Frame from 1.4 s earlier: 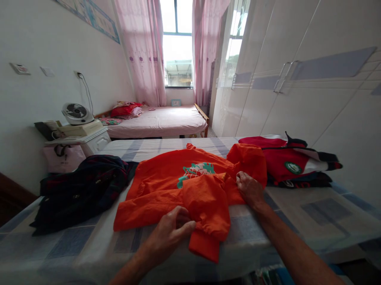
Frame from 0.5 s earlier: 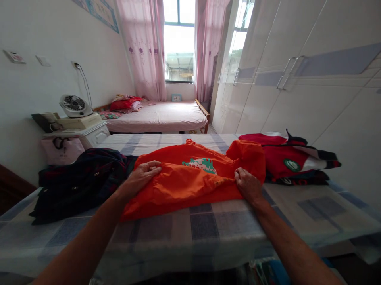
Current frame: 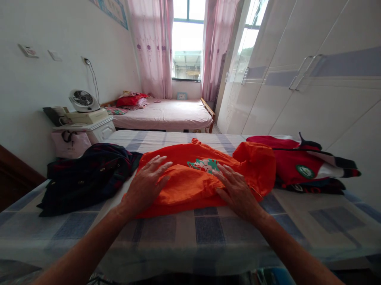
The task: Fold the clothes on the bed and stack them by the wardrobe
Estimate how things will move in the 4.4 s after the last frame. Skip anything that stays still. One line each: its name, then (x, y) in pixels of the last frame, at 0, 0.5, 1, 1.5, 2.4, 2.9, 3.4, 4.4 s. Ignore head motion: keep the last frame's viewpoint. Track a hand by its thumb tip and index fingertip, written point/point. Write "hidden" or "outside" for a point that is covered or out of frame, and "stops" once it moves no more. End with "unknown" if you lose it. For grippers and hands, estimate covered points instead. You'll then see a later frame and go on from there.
orange hoodie: (199, 176) (194, 178) (195, 184) (195, 177) (196, 180) (197, 182) (202, 183) (198, 181)
left hand: (169, 177)/(171, 166) (159, 160)/(161, 153) (151, 158)/(155, 153) (147, 155)/(149, 155) (145, 172)/(149, 175) (158, 169)/(162, 168) (192, 154)/(194, 151) (163, 172)/(167, 179)
right hand: (218, 188)/(214, 174) (218, 152)/(215, 150) (203, 146)/(202, 149) (215, 145)/(212, 143) (221, 154)/(221, 152) (221, 172)/(220, 172) (231, 161)/(220, 153) (230, 159)/(228, 160)

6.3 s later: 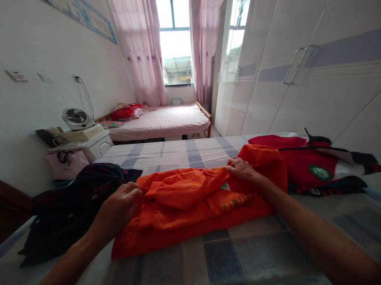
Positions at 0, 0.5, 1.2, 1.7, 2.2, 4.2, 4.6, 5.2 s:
orange hoodie: (201, 198) (199, 199) (201, 202) (195, 204) (194, 198) (203, 209) (197, 206) (192, 202)
left hand: (140, 195)/(143, 197) (168, 205)/(166, 187) (167, 203)/(165, 186) (169, 194)/(171, 181) (223, 191)/(222, 182) unknown
right hand: (226, 165)/(225, 167) (207, 180)/(205, 169) (262, 168)/(263, 156) (227, 192)/(222, 180) (254, 172)/(252, 167) (199, 182)/(197, 180) unknown

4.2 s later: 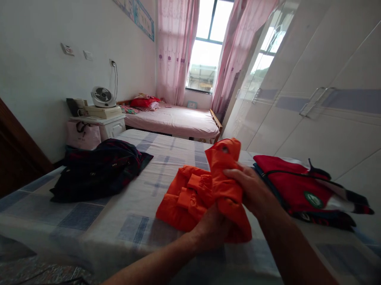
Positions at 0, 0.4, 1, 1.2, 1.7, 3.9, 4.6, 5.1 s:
orange hoodie: (208, 194) (201, 193) (194, 192) (200, 180) (200, 188) (201, 190) (300, 122) (304, 153)

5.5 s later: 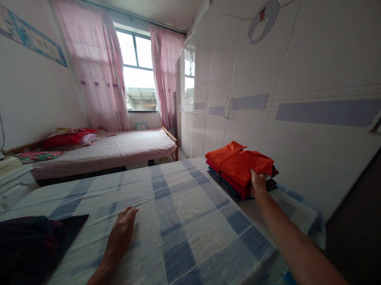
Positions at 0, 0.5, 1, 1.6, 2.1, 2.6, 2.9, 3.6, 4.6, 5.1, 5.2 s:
dark red-patterned buttoned vest: (33, 247) (33, 247) (33, 247) outside (135, 234) (143, 234) (130, 231) (131, 228) (150, 246) (142, 256) (140, 253)
left hand: (133, 211)/(139, 210) (132, 210)/(141, 212) (114, 215)/(117, 205) outside/(1, 232) (168, 265)/(181, 246) (77, 253)/(77, 234) outside outside outside (82, 244)/(91, 233) (77, 236)/(87, 234)
right hand: (250, 169)/(253, 164) (188, 191)/(185, 188) (184, 201)/(182, 199) (184, 201)/(181, 199) (183, 200)/(180, 200) (180, 203)/(178, 203) (198, 178)/(196, 173) (189, 175)/(191, 168) (226, 204)/(225, 197) (225, 210)/(221, 205) (223, 207)/(221, 202)

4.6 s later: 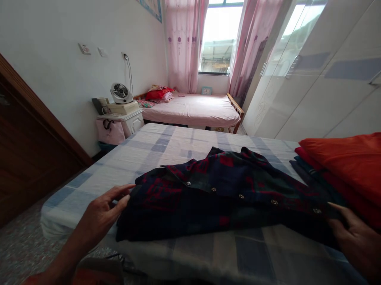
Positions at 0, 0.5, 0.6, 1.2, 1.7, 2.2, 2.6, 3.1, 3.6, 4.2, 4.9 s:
dark red-patterned buttoned vest: (217, 196) (208, 198) (208, 196) (209, 198) (214, 195) (204, 171) (205, 141) (195, 170) (199, 181) (197, 192) (195, 192)
left hand: (131, 197)/(134, 186) (177, 168)/(180, 164) (176, 162)/(179, 163) (160, 162)/(162, 161) (195, 159)/(197, 159) (182, 133)/(178, 129) (165, 133)/(167, 126) (133, 186)/(142, 184) (112, 215)/(124, 200) (132, 180)/(134, 174) (155, 159)/(152, 160)
right hand: (323, 213)/(320, 204) (316, 218)/(308, 209) (316, 214)/(310, 206) (305, 195)/(296, 187) (287, 168)/(283, 163) (276, 128)/(274, 128) (317, 124)/(311, 123) (265, 179)/(264, 174) (308, 195)/(299, 189) (300, 221)/(289, 212) (278, 218)/(278, 207)

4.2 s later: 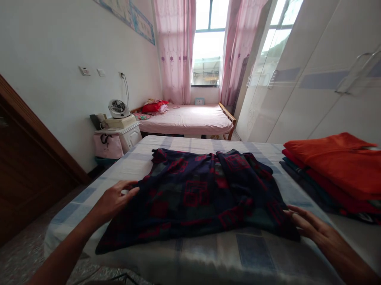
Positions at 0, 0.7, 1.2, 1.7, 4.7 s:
dark red-patterned buttoned vest: (199, 196) (198, 197) (196, 195) (194, 198) (197, 181)
left hand: (140, 189)/(140, 184) (158, 169)/(155, 170) (156, 157)/(153, 156) (148, 171)/(141, 166) (127, 203)/(129, 193)
right hand: (291, 214)/(283, 207) (274, 213)/(274, 204) (275, 214)/(272, 205) (274, 214)/(272, 205) (273, 176)/(267, 169)

